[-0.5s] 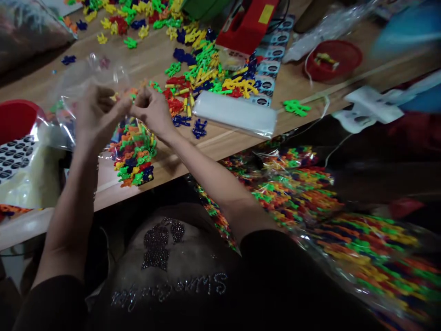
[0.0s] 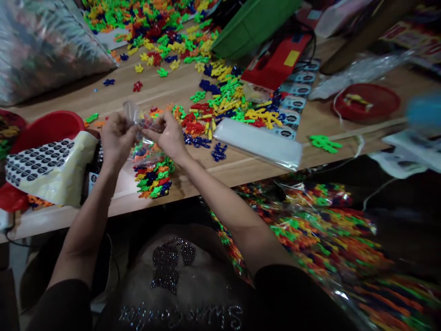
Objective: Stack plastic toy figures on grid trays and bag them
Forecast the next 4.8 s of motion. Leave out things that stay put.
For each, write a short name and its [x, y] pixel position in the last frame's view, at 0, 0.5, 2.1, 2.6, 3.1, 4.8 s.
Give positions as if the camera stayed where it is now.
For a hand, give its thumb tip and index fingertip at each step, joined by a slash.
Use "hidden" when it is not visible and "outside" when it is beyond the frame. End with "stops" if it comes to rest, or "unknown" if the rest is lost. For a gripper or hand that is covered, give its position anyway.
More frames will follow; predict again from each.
clear plastic bag: [137, 127] [134, 101] [131, 176] [147, 181] [156, 198] hidden
tray stacked with colorful toy figures: [153, 173] [153, 173] [153, 215] [159, 224] [162, 224] hidden
left hand: [141, 124]/[129, 127] [93, 115]/[89, 116] [133, 194]/[133, 192] unknown
right hand: [138, 129]/[154, 127] [171, 101]/[170, 104] [157, 190]/[151, 187] [162, 186]/[161, 186] [177, 224]/[173, 225] unknown

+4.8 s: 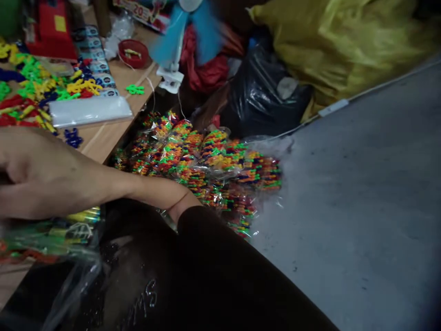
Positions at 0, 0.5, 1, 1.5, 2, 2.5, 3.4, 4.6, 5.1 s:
clear plastic bag: hidden [112, 219] [189, 134] [171, 137] hidden hidden hidden hidden hidden
tray stacked with colorful toy figures: hidden [125, 203] [186, 130] [168, 134] hidden hidden hidden hidden hidden
black grid tray: hidden hidden hidden hidden hidden outside outside [49, 240] [49, 238]
green toy figure: hidden hidden hidden hidden hidden hidden hidden [6, 264] [14, 262]

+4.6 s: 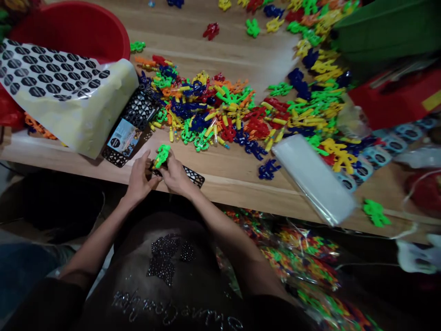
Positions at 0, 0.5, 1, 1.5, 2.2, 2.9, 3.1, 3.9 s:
black grid tray: [181, 174] [181, 172] [176, 171] [180, 174] [185, 175] [187, 174] stops
green toy figure: [162, 155] [163, 159] [149, 164] [153, 168] [156, 171] [165, 168] [165, 168] hidden
green toy figure: hidden hidden hidden [185, 137] [164, 156] hidden hidden hidden
dark blue toy figure: hidden hidden hidden hidden hidden [202, 120] [178, 142] [169, 150]
left hand: [161, 176]/[150, 151] [161, 176]/[148, 148] [160, 176]/[148, 148] [152, 167]/[154, 148] [156, 163]/[154, 144] [167, 150]/[172, 137] [167, 152]/[169, 129] [172, 152]/[181, 138]
right hand: [161, 167]/[156, 154] [159, 167]/[154, 156] [177, 151]/[166, 144] [197, 150]/[190, 139] [164, 168]/[157, 157] [206, 128]/[200, 123] [183, 150]/[177, 141] [179, 148]/[171, 144]

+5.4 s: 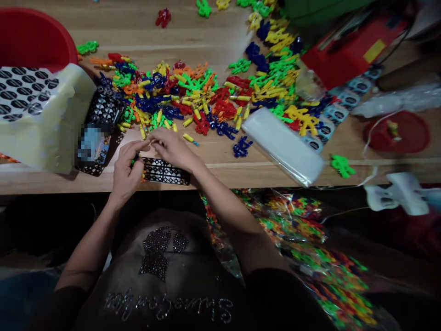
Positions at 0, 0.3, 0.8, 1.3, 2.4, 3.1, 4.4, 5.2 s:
black grid tray: [165, 171] [162, 173] [159, 173] [160, 172] [160, 175] [158, 170] stops
orange toy figure: [143, 175] [133, 178] stops
green toy figure: hidden [156, 129] [145, 152] [137, 174] hidden hidden hidden hidden
green toy figure: hidden hidden [160, 123] [160, 123] [137, 169] [137, 161] hidden hidden
dark blue toy figure: hidden hidden [178, 120] [178, 120] [178, 120] [178, 120] [182, 141] [177, 153]
left hand: [140, 160]/[150, 143] [134, 163]/[145, 143] [133, 159]/[134, 139] [136, 160]/[140, 148] [136, 159]/[144, 148] [133, 151]/[142, 147] [184, 143]/[185, 140] [185, 152]/[178, 149]
right hand: [155, 144]/[147, 147] [159, 115]/[156, 118] [146, 169]/[140, 153] [141, 173]/[132, 169] [142, 166]/[131, 163] [187, 144]/[183, 140] [191, 144]/[187, 138] [192, 154]/[186, 150]

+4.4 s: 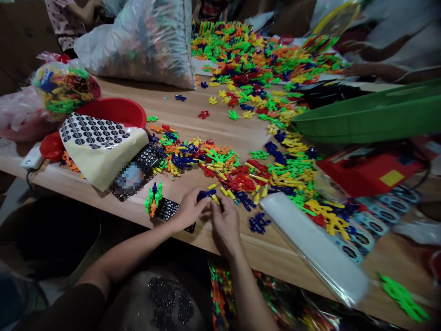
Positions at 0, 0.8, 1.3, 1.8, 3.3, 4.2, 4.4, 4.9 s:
dark blue toy figure: [205, 195] [201, 204] [201, 205] [191, 193] [170, 207] stops
red toy figure: hidden hidden hidden hidden [213, 187] [167, 192] [168, 200] hidden
left hand: [207, 197]/[209, 195] [206, 205]/[200, 200] [200, 207]/[201, 205] [176, 189]/[176, 173] [170, 189]/[174, 179] [174, 193]/[179, 180] [173, 190]/[179, 182] [167, 188]/[174, 180]
right hand: [213, 200]/[210, 194] [212, 209]/[207, 204] [209, 213]/[216, 209] [182, 203]/[180, 192] [205, 202]/[200, 199] [165, 202]/[160, 198] [188, 192]/[181, 185] [235, 167]/[233, 160]

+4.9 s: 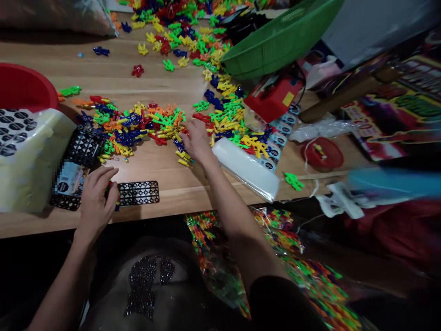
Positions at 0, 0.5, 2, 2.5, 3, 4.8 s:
black grid tray: [136, 193] [135, 192] [136, 200] [137, 201] [135, 201] [131, 202]
dark blue toy figure: hidden [142, 133] hidden [125, 177] hidden hidden
left hand: [115, 183]/[120, 171] [113, 185]/[119, 172] [116, 194]/[123, 174] [116, 193]/[122, 171] [119, 194]/[126, 179] [132, 201]/[131, 179]
right hand: [179, 132]/[175, 125] [138, 135]/[139, 128] [124, 193]/[111, 184] [126, 189]/[118, 176] unknown

